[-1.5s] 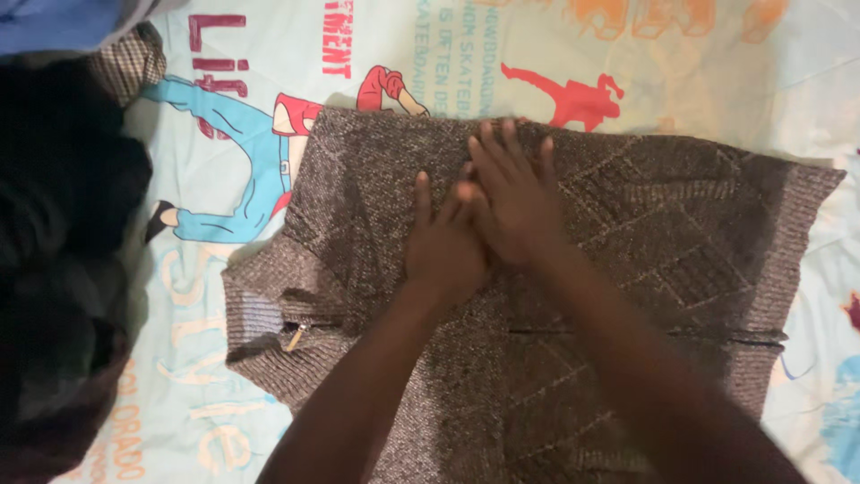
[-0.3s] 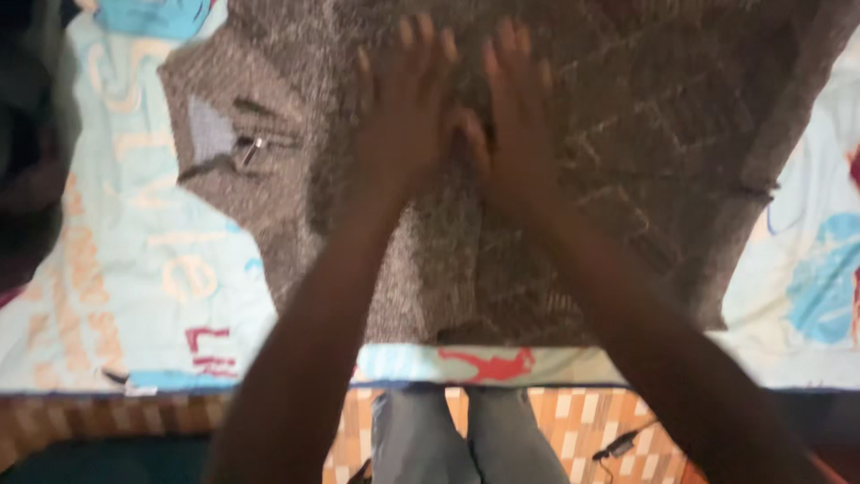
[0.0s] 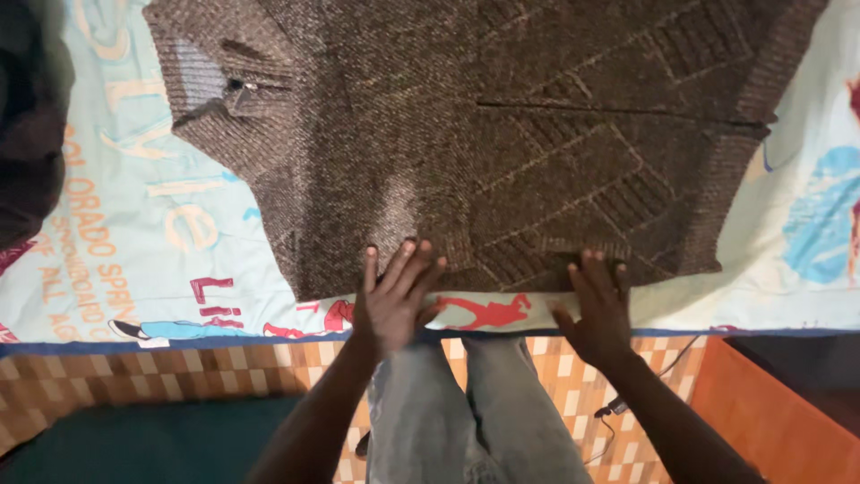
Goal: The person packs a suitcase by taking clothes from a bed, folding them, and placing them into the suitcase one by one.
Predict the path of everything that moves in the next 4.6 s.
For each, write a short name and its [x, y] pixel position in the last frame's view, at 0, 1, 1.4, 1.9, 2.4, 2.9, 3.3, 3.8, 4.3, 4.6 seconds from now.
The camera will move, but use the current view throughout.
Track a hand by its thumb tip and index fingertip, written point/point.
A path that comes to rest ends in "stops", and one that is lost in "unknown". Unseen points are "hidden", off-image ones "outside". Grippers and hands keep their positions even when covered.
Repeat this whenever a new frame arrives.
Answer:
brown knitted zip sweater: [470, 121] [467, 109] [499, 130] [476, 139] [438, 114] [424, 111] [481, 126] [491, 138] [499, 142] [494, 144]
left hand: [447, 301]/[442, 257] [388, 136]/[375, 143] [414, 148]/[411, 126] [448, 245]/[429, 188] [511, 271]/[526, 211] [506, 273]/[522, 232] [466, 191]/[434, 123] [458, 185]/[431, 120] [492, 250]/[475, 187] [494, 291]/[485, 220]
right hand: [553, 302]/[569, 263] [635, 172]/[633, 151] [717, 164]/[729, 143] [606, 238]/[652, 190] [601, 263]/[641, 216] [628, 270]/[639, 273] [646, 193]/[700, 142] [679, 158]/[692, 161] [671, 179]/[686, 167] [675, 177]/[700, 165]

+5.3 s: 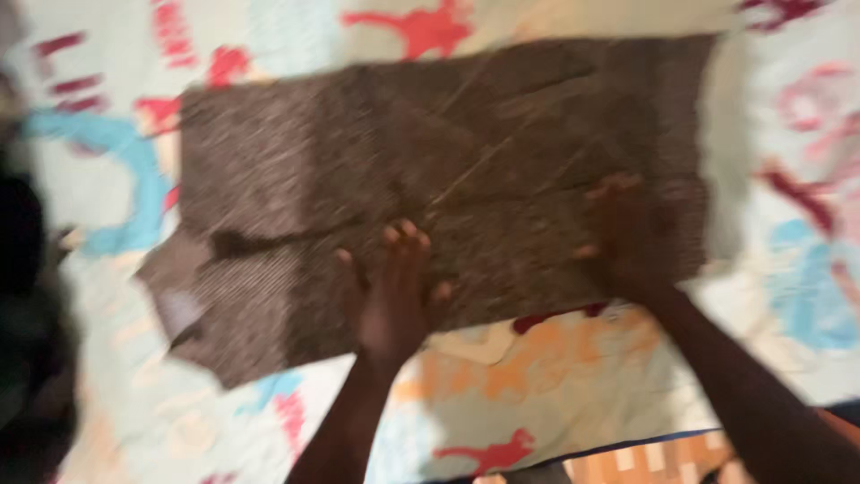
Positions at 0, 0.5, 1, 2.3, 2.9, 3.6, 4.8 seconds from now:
brown knitted zip sweater: [437, 199] [409, 215] [419, 217] [398, 254] [459, 227] [440, 241] [238, 306]
left hand: [443, 283]/[418, 235] [214, 254]/[161, 223] [246, 153]/[247, 110] [404, 305]/[422, 265] [303, 306]/[311, 262] [517, 242]/[491, 191] [125, 355]/[192, 266]
right hand: [576, 251]/[592, 190] [592, 199]/[605, 161] [556, 139]/[555, 80] [649, 234]/[630, 256] [680, 235]/[684, 243] [701, 242]/[672, 262] [263, 356]/[231, 288]

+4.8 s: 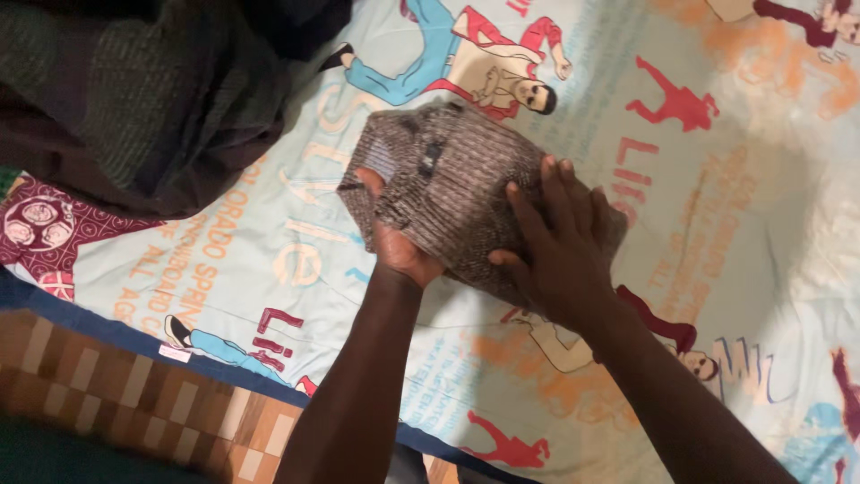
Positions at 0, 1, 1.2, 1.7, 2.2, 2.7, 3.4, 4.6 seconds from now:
brown knitted zip sweater: [486, 204] [476, 191] [475, 206] [438, 382] outside outside outside outside
left hand: [357, 175]/[445, 151] [405, 204]/[395, 189] [411, 230]/[405, 209] outside outside outside outside outside
right hand: [489, 254]/[513, 187] [434, 214]/[454, 156] [476, 217]/[497, 185] [493, 399]/[468, 376] outside outside outside outside

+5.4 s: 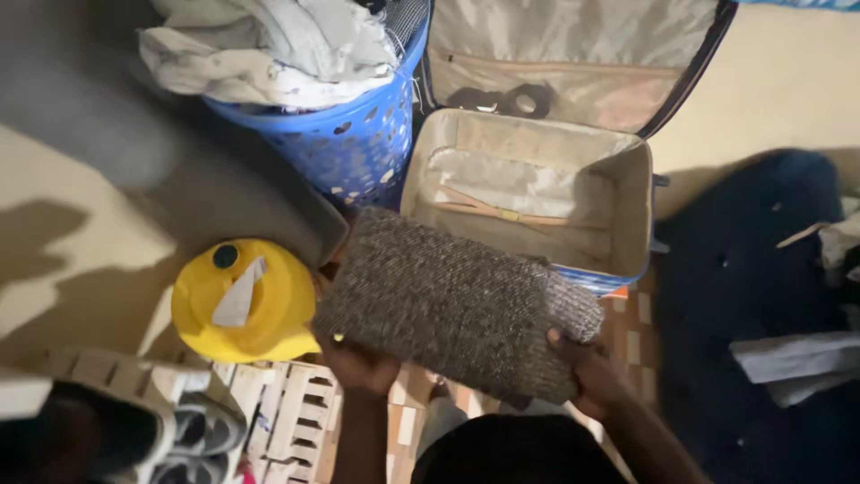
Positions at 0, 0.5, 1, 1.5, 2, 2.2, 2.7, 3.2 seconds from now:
brown knitted zip sweater: [454, 307] [488, 275] [546, 250] [542, 211] [559, 238] [558, 223] [558, 181] [586, 198]
left hand: [318, 313]/[365, 274] [419, 246]/[431, 243] [472, 223]/[494, 229] [495, 237]/[504, 234] [527, 278]/[534, 280] [516, 254]/[518, 260] [594, 203]/[579, 167] [612, 209]/[601, 171]
right hand: [553, 331]/[540, 323] [549, 300]/[538, 299] [617, 274]/[614, 281] [626, 218]/[623, 214] [613, 214]/[616, 210] [617, 205]/[616, 204] [627, 188]/[622, 174] [626, 242]/[630, 236]

